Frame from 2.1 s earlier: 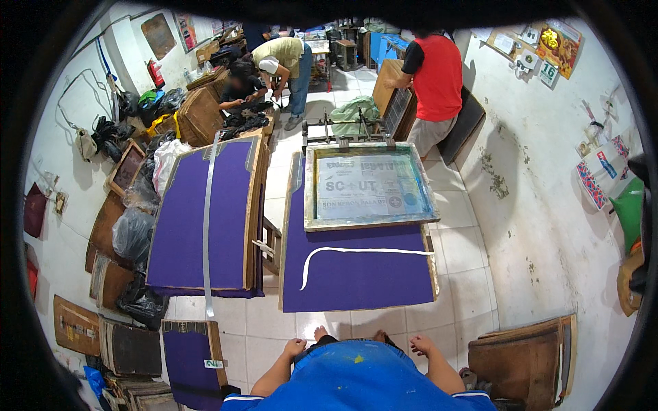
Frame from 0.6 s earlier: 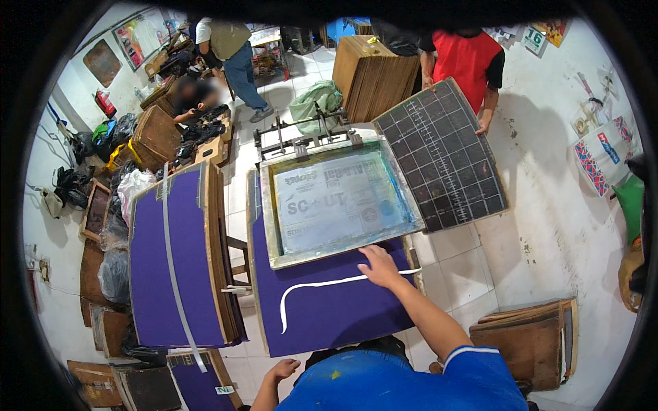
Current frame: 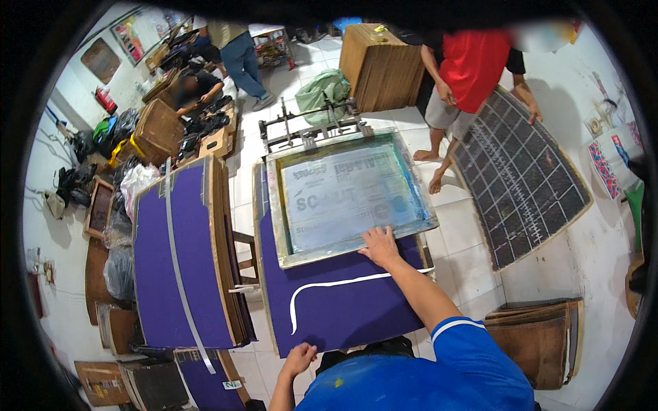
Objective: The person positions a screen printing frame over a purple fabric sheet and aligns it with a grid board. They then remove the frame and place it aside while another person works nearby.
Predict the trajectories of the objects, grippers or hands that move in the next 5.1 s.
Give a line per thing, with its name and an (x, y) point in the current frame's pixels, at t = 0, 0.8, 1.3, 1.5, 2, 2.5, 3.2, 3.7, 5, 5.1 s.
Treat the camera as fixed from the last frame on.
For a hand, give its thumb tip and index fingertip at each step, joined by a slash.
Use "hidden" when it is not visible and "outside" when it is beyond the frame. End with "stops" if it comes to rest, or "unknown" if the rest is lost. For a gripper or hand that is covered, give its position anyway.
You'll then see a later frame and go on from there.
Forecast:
wooden screen printing frame: (347, 195) (342, 162) (332, 91) (331, 78) (336, 80) (336, 84) (329, 88) (330, 92) (355, 92) (355, 92)
black grid board: (516, 177) (516, 177) (516, 177) (516, 177) (516, 177) (516, 177) (406, 223) (362, 254) (302, 295) (302, 294)
left hand: (316, 347)/(312, 354) (307, 337)/(307, 333) (319, 325)/(317, 319) (327, 329)/(328, 324) (334, 323)/(335, 318) (334, 307)/(334, 304) (386, 308)/(387, 295) (296, 360)/(301, 329) (259, 391)/(256, 365) (260, 392)/(257, 365)
right hand: (361, 251)/(366, 236) (361, 205)/(370, 177) (347, 90)/(349, 56) (342, 72)/(344, 37) (347, 78)/(350, 45) (351, 79)/(357, 52) (346, 87)/(365, 69) (347, 92)/(346, 62) (385, 98)/(387, 65) (384, 96)/(386, 64)

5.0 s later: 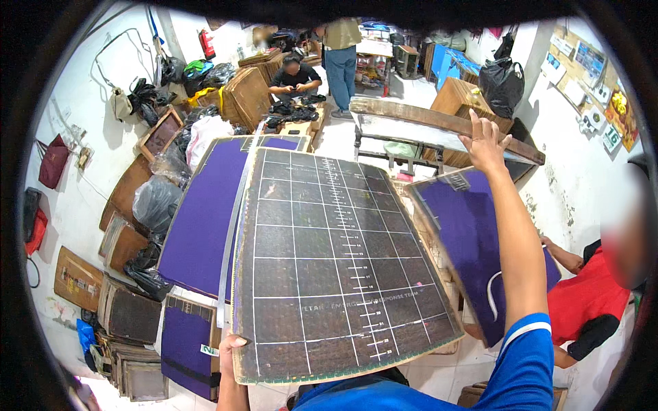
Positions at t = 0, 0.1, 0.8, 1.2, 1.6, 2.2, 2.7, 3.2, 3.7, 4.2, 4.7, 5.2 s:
wooden screen printing frame: (437, 129) (437, 129) (415, 94) (410, 92) (406, 97) (406, 97) (405, 99) (400, 150) (395, 212) stops
black grid board: (339, 257) (339, 256) (371, 229) (371, 230) (371, 229) (367, 218) (357, 222) (351, 220) (375, 203) (381, 199) (387, 201) (376, 190)
left hand: (239, 340)/(250, 317) (240, 340)/(251, 317) (268, 308)/(270, 307) (280, 291)/(267, 299) (288, 291)/(270, 295) (291, 305)/(270, 298) (295, 303)/(273, 297) (296, 305)/(275, 298) (293, 306)/(269, 300) (291, 307)/(271, 302) (288, 307)/(277, 299) (287, 305)/(273, 293)
right hand: (462, 138)/(471, 111) (461, 136)/(471, 109) (429, 89)/(440, 66) (438, 91)/(450, 64) (436, 84)/(448, 59) (434, 80)/(446, 56) (440, 86)/(451, 60) (427, 180)/(443, 155) (393, 273)/(403, 261) (391, 273)/(403, 258) stops

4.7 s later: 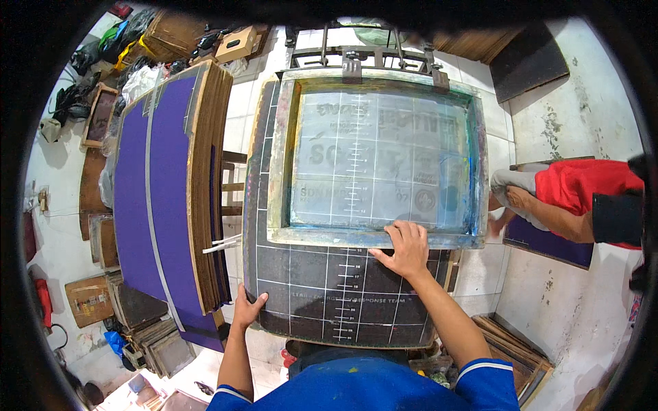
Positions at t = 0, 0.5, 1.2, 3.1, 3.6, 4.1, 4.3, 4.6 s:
left hand: (266, 295)/(253, 284) (264, 293)/(246, 280) (258, 289)/(245, 284) (258, 307)/(242, 304) (257, 300)/(241, 298) (256, 295)/(242, 293) stops

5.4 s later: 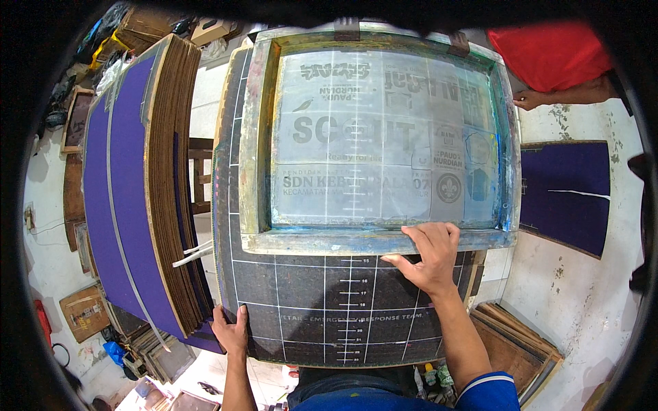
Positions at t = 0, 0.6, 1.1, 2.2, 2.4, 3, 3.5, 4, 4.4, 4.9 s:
left hand: (242, 307)/(226, 306) (240, 307)/(227, 306) (242, 305)/(227, 305) (224, 209)/(239, 216) (223, 212)/(237, 216) stops
right hand: (385, 259)/(407, 232) (386, 259)/(408, 232) (384, 258)/(405, 229) (471, 253)/(475, 256) (472, 255)/(478, 261) (472, 257)/(475, 254) (477, 257)/(474, 253) (489, 212)/(478, 204) (490, 209)/(480, 202) (490, 201)/(480, 195)

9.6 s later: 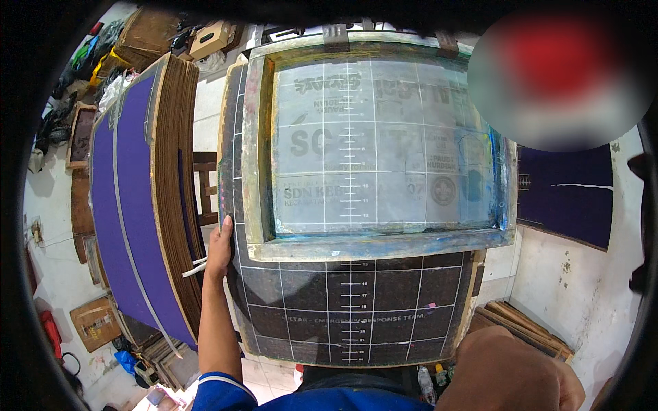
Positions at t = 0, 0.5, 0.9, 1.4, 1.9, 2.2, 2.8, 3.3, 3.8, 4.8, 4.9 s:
left hand: (227, 217)/(242, 222) (228, 217)/(241, 221) (228, 218)/(241, 222) (213, 190)/(239, 193) (232, 180)/(248, 180) (233, 180)/(251, 180) (234, 183)/(252, 182) (238, 187)/(253, 183) (235, 183)/(251, 180) (288, 225)/(271, 198) (288, 225)/(274, 199)

